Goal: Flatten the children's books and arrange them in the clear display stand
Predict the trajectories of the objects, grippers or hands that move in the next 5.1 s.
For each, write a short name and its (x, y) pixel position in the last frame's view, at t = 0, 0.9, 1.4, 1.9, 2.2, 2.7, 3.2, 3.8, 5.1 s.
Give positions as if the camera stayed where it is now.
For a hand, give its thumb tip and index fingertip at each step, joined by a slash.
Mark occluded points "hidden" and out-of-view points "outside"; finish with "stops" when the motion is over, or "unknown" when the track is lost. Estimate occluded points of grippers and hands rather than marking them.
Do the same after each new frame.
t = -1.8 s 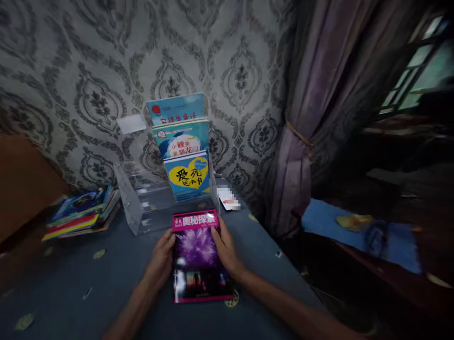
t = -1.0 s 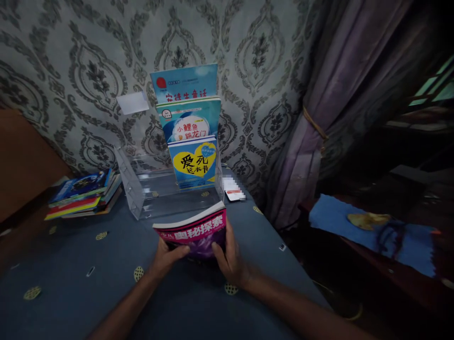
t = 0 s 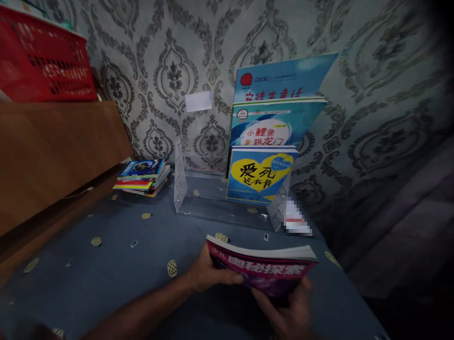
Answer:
magenta book with purple cover: (261, 273) (249, 264) (258, 273) (259, 275) (260, 273) (264, 274) (266, 275) (262, 276) (222, 145)
left hand: (245, 283)/(247, 263) (239, 270)/(238, 250) (247, 275)/(251, 259) (245, 276)/(247, 258) (244, 275)/(246, 254) (244, 277)/(249, 259) (245, 280)/(253, 258) (239, 277)/(245, 264) (215, 152)/(216, 146)
right hand: (253, 282)/(279, 259) (260, 278)/(284, 254) (330, 217)/(294, 200) (271, 164)/(264, 151) (268, 162)/(266, 153) (263, 160)/(263, 150) (261, 161)/(258, 151) (256, 163)/(257, 154) (251, 167)/(255, 162)

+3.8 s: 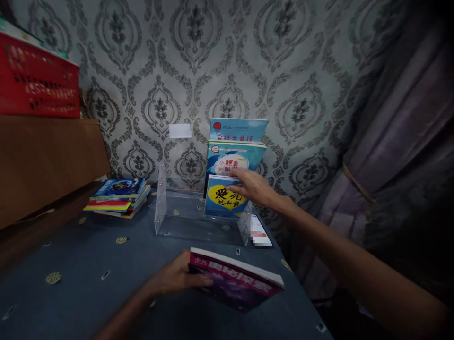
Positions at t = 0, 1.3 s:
magenta book with purple cover: (233, 282) (200, 171)
left hand: (215, 286)/(220, 276) (195, 177)/(196, 171)

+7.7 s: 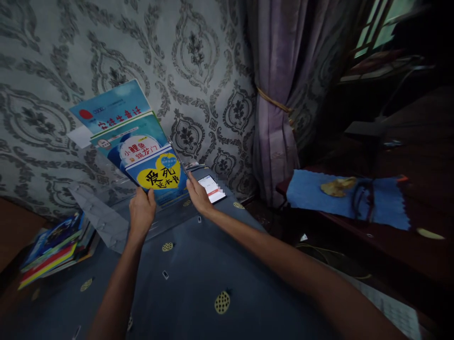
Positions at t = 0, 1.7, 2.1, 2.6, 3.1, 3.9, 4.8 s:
left hand: (149, 189)/(147, 192) (136, 184)/(130, 168) (131, 187)/(126, 167) (135, 190)/(136, 171) (138, 192)/(141, 175) (143, 204)/(145, 189) (163, 244)/(169, 249)
right hand: (186, 180)/(185, 171) (165, 156)/(166, 143) (166, 157)/(167, 144) (167, 160)/(171, 150) (164, 161)/(172, 164) (173, 162)/(174, 160) (177, 241)/(193, 251)

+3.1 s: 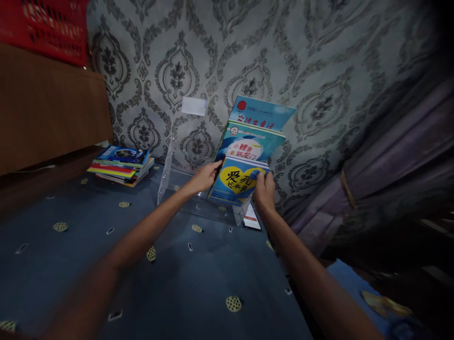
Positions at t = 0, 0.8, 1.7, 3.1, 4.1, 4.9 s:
blue book with Earth cover: (124, 155) (124, 155) (124, 155) (128, 154) (120, 169) (139, 226)
left hand: (215, 174)/(225, 163) (210, 184)/(218, 174) (202, 223)/(202, 230) (147, 163)/(139, 154) (121, 190)/(132, 180) (121, 256)/(142, 241)
right hand: (261, 170)/(257, 175) (269, 176)/(261, 173) (223, 232)/(230, 249) (222, 234)/(227, 251) (221, 235)/(226, 251) (218, 236)/(225, 252)

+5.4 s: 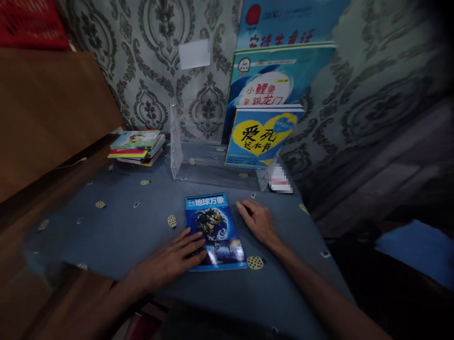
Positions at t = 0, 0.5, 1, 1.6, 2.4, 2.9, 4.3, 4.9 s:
left hand: (187, 261)/(208, 254) (197, 234)/(203, 217) (198, 215)/(202, 203) (202, 220)/(207, 209) (209, 237)/(216, 224) (203, 225)/(204, 210) (194, 205)/(202, 200) (210, 204)/(221, 201)
right hand: (236, 203)/(242, 216) (216, 223)/(209, 214) (210, 213)/(206, 200) (218, 207)/(213, 197) (226, 228)/(218, 216) stops

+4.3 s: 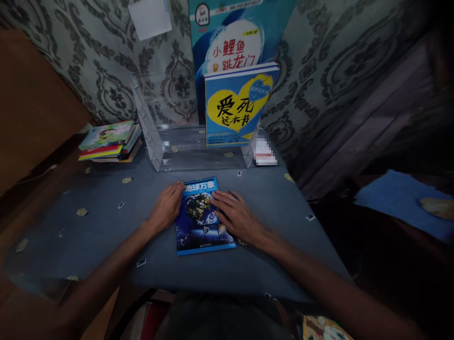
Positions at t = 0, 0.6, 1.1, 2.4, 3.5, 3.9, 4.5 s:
left hand: (180, 195)/(188, 188) (196, 191)/(207, 186) (201, 189)/(217, 181) (203, 185)/(214, 174) (206, 198)/(219, 192) (208, 215)/(226, 209) (208, 258)/(234, 250)
right hand: (216, 211)/(205, 202) (215, 211)/(205, 202) (216, 211)/(206, 202) (219, 189)/(210, 185) (232, 209)/(214, 201) (242, 230)/(218, 218) (250, 270)/(226, 253)

